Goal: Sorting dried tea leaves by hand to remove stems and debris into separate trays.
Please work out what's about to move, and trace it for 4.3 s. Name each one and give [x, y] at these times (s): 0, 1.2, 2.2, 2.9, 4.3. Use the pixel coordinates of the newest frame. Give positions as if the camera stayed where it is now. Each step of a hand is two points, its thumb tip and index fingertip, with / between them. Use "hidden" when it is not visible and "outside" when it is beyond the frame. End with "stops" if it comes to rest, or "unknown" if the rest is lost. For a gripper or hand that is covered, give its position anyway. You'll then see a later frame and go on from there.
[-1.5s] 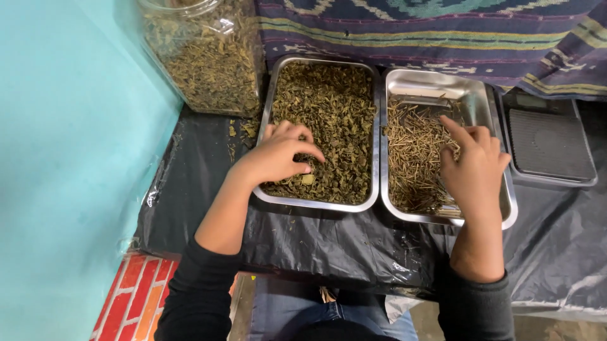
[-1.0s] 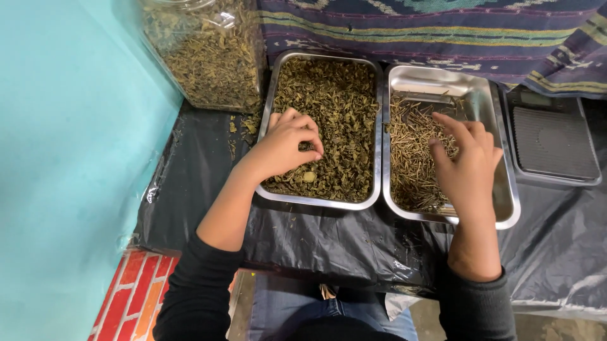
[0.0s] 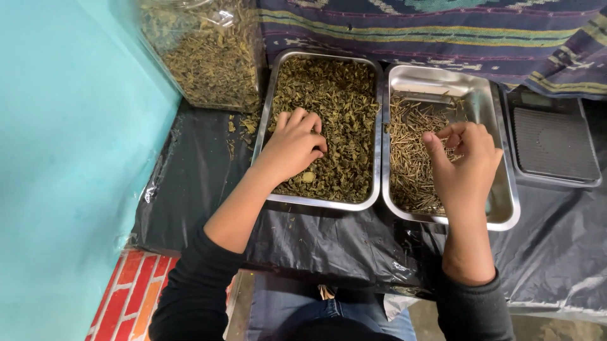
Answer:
left hand: [321, 152]/[319, 154] [302, 171]/[289, 175] [310, 155]/[299, 164] [319, 163]/[319, 161] [337, 169]/[341, 155]
right hand: [424, 133]/[443, 141] [391, 147]/[396, 148] [372, 161]/[377, 157] [418, 139]/[422, 142] [359, 177]/[359, 163]

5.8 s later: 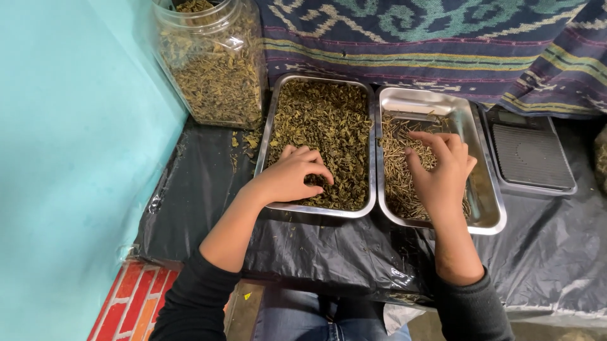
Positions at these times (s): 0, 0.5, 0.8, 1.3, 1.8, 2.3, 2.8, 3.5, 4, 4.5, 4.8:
thin brown tea stem: hidden hidden hidden hidden hidden hidden [304, 172] [341, 179] [448, 133] hidden hidden
left hand: [320, 189]/[325, 184] [326, 183]/[320, 182] [323, 169]/[322, 168] [314, 151]/[316, 149] [301, 163]/[307, 160] [295, 179]/[293, 181] [303, 174]/[299, 174] [335, 179]/[329, 176] [284, 126]/[289, 123] [281, 128]/[294, 108] [287, 105]/[300, 85]
right hand: [409, 151]/[412, 137] [409, 152]/[411, 140] [409, 152]/[411, 140] [410, 152]/[411, 140] [408, 151]/[409, 140] [405, 152]/[406, 141] [402, 153]/[401, 144] [352, 179]/[352, 175] [451, 132]/[452, 132] [449, 142]/[459, 115] [438, 124]/[440, 102]

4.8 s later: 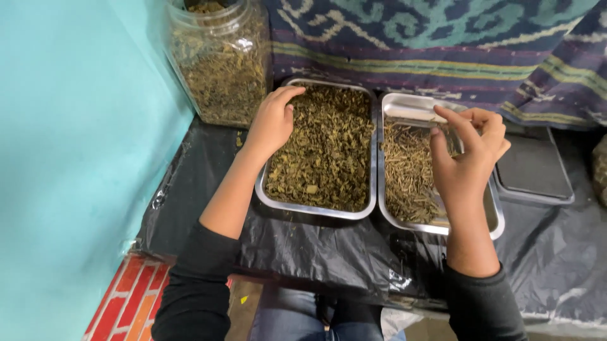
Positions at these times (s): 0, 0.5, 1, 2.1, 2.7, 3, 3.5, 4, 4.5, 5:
left hand: [292, 108]/[305, 90] [308, 118]/[311, 114] [308, 110]/[316, 113] [323, 159]/[321, 164] [328, 145]/[338, 143] [335, 137]/[332, 139] [336, 138]/[337, 135] [346, 150]/[351, 134] [318, 182]/[326, 171] [313, 177]/[329, 172]
right hand: [437, 130]/[439, 109] [434, 138]/[431, 129] [427, 138]/[420, 132] [423, 139]/[414, 135] [423, 139]/[415, 133] [423, 140]/[414, 133] [422, 139]/[415, 133] [395, 153]/[390, 145] [383, 156]/[382, 153] [389, 153]/[387, 150]

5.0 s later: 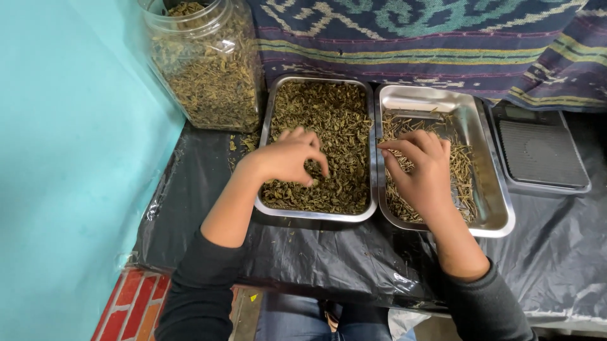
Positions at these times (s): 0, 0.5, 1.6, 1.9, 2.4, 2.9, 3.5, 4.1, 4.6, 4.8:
thin brown tea stem: hidden hidden [356, 176] [402, 145] hidden hidden hidden hidden hidden hidden
thin brown tea stem: hidden hidden hidden hidden [321, 185] [345, 177] hidden hidden hidden hidden
left hand: [308, 180]/[324, 173] [296, 181]/[298, 177] [359, 179]/[346, 177] [319, 181]/[323, 184] [317, 189]/[317, 188] [345, 176]/[334, 180] [330, 170]/[344, 163] [315, 164]/[324, 165] [311, 172]/[309, 173] [312, 174]/[307, 175]
right hand: [386, 152]/[383, 148] [388, 150]/[384, 147] [359, 176]/[360, 174] [407, 147]/[409, 145] [425, 146]/[434, 134] [352, 179]/[352, 173] [415, 140]/[438, 132] [408, 144]/[428, 131] [408, 146]/[423, 131] [408, 147]/[422, 132]

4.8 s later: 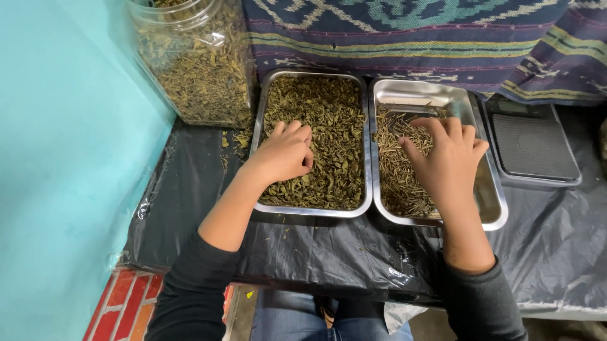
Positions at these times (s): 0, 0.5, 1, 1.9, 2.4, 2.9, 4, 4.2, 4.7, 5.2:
thin brown tea stem: [310, 169] [339, 177] hidden hidden hidden hidden hidden hidden hidden hidden
left hand: [307, 170]/[302, 172] [341, 178]/[333, 176] [317, 154]/[319, 151] [312, 186]/[324, 183] [312, 182]/[314, 182] [326, 165]/[328, 165] [331, 168]/[349, 155] [337, 189]/[337, 185] [343, 157]/[338, 152] [332, 159]/[334, 164]
right hand: [404, 142]/[418, 127] [342, 183]/[342, 175] [420, 134]/[433, 139] [428, 132]/[438, 123] [421, 133]/[430, 127] [416, 135]/[422, 126] [391, 148]/[394, 139] [393, 148]/[394, 140] stops

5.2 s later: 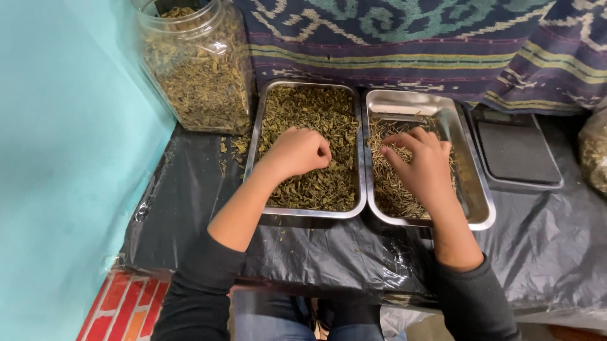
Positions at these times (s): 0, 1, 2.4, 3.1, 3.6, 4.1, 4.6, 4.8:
small dried tea leaf with stem: hidden hidden hidden hidden [317, 173] [345, 172] [346, 169] [347, 168]
left hand: [325, 163]/[327, 168] [341, 206]/[348, 193] [315, 188]/[313, 189] [330, 151]/[325, 153] [315, 170]/[309, 173] [341, 172]/[334, 174] [343, 168]/[337, 166] [344, 166]/[339, 167]
right hand: [386, 151]/[386, 146] [382, 153]/[383, 148] [380, 154]/[381, 148] [379, 154]/[381, 149] [380, 154]/[381, 149] [350, 177]/[352, 168] [348, 174]/[348, 172] [349, 173]/[345, 173]

